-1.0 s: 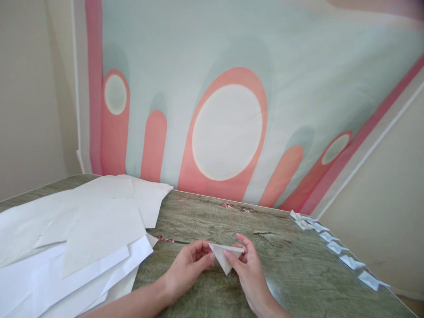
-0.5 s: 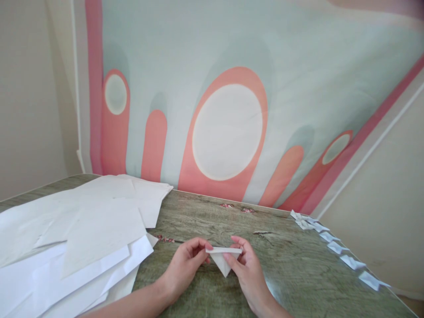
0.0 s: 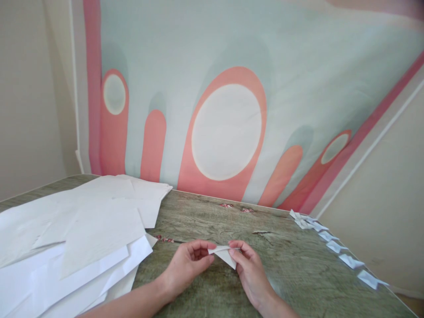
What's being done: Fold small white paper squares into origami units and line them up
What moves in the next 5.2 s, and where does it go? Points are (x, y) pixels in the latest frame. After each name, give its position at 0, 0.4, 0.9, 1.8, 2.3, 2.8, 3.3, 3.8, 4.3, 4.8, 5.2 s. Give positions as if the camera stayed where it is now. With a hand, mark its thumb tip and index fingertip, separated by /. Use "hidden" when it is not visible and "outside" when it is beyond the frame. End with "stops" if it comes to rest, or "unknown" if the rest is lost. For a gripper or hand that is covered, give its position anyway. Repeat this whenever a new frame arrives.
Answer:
small folded white origami paper: (225, 254) (222, 247) (221, 245) (218, 236) (219, 237) (219, 237) (220, 236) stops
left hand: (217, 258)/(217, 250) (210, 242)/(213, 241) (209, 244)/(214, 241) (205, 236)/(206, 241) (207, 241)/(207, 245) (207, 240)/(207, 244) stops
right hand: (232, 251)/(232, 247) (237, 255)/(229, 243) (237, 255)/(228, 241) (233, 247)/(227, 238) (234, 244)/(235, 236) (234, 247)/(235, 244) (236, 246)/(239, 246) (238, 248)/(235, 242) stops

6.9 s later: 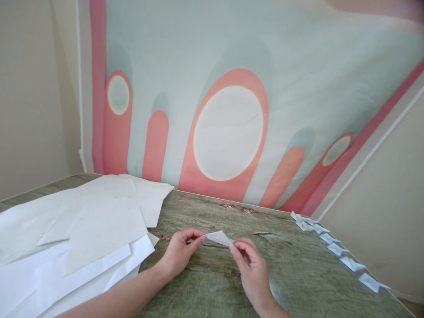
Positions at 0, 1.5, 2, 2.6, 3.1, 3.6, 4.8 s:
small folded white origami paper: (220, 238) (219, 237) (219, 240) (218, 240) (219, 237) (220, 236) (216, 254)
left hand: (206, 238)/(207, 240) (210, 240)/(207, 248) (208, 236)/(209, 250) (208, 238)/(209, 245) (208, 236)/(205, 249) (207, 236)/(200, 250) (204, 263)/(220, 240)
right hand: (234, 249)/(232, 251) (235, 247)/(232, 247) (230, 249)/(227, 251) (228, 248)/(226, 261) (231, 244)/(226, 255) (233, 244)/(233, 256) (226, 255)/(229, 265)

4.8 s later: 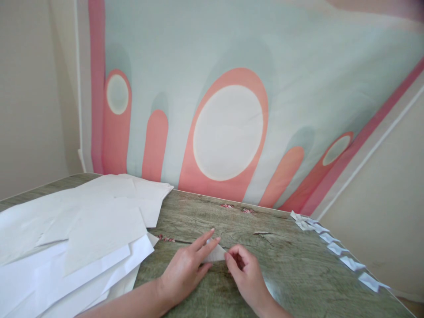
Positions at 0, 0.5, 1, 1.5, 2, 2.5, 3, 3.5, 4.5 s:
small folded white origami paper: (216, 254) (216, 253) (218, 254) (218, 254) (218, 257) (218, 263) (214, 268) stops
left hand: (204, 263)/(220, 240) (208, 264)/(219, 240) (215, 271)/(221, 242) (218, 273)/(220, 242) (215, 268)/(219, 242) (210, 269)/(219, 247) (205, 266)/(221, 256) (207, 276)/(221, 254) (214, 281)/(220, 255)
right hand: (226, 255)/(229, 265) (220, 267)/(224, 246) (222, 266)/(220, 260) (221, 265)/(217, 259) (223, 263)/(218, 255) (226, 260)/(220, 259) (228, 264)/(216, 261) (229, 268)/(215, 264) (231, 267)/(217, 264)

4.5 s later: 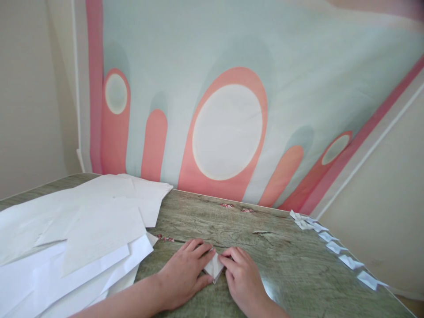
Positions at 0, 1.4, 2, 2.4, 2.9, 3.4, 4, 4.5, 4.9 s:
left hand: (213, 280)/(219, 255) (209, 271)/(213, 257) (209, 274)/(210, 273) (205, 278)/(210, 272) (204, 286)/(216, 268) (204, 285)/(216, 267) (205, 287)/(215, 266) (205, 287)/(218, 266) (202, 287)/(217, 264)
right hand: (230, 266)/(217, 264) (218, 273)/(206, 259) (222, 289)/(207, 259) (222, 268)/(208, 256) (223, 263)/(211, 256) (233, 277)/(216, 256) (233, 268)/(221, 251) (228, 266)/(224, 245) (234, 260)/(225, 252)

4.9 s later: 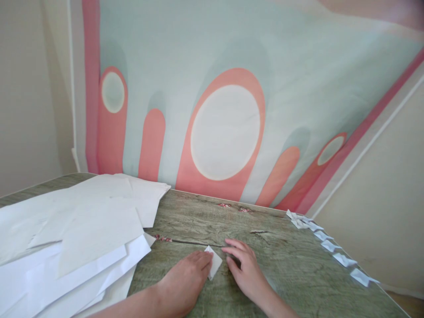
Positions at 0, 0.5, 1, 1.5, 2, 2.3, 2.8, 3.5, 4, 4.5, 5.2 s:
left hand: (200, 287)/(215, 263) (202, 288)/(215, 264) (202, 283)/(216, 266) (201, 271)/(216, 262) (197, 272)/(217, 258) (201, 269)/(218, 255) (205, 263)/(203, 269) (204, 256)/(206, 258) (205, 261)/(206, 260) (205, 262)/(202, 262) (205, 254)/(200, 263)
right hand: (232, 259)/(222, 251) (230, 266)/(216, 264) (224, 268)/(211, 256) (223, 266)/(211, 255) (222, 267)/(212, 255) (220, 265)/(214, 261) (221, 265)/(217, 266) (220, 259)/(219, 265) (221, 257)/(221, 264) (224, 258)/(223, 264) (227, 259)/(226, 265)

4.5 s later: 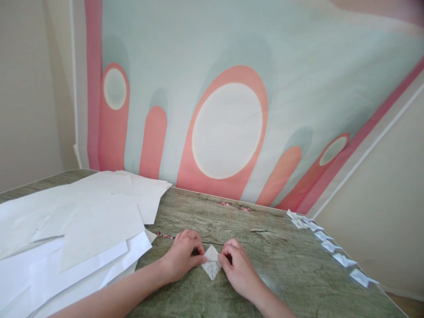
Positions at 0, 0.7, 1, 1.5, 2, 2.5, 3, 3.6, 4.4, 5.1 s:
left hand: (205, 260)/(202, 259) (205, 251)/(200, 260) (208, 256)/(216, 254) (218, 302)/(222, 259) (217, 304)/(222, 259) (217, 304)/(221, 259) (218, 303)/(222, 258) (216, 303)/(221, 257) (215, 303)/(220, 255) (215, 300)/(216, 258)
right hand: (224, 255)/(223, 262) (227, 256)/(226, 262) (227, 256)/(225, 262) (226, 256)/(226, 262) (224, 256)/(227, 262) (228, 255)/(230, 260) (227, 257)/(227, 260) (229, 258)/(228, 260) (225, 260)/(217, 258) (225, 264)/(215, 260)

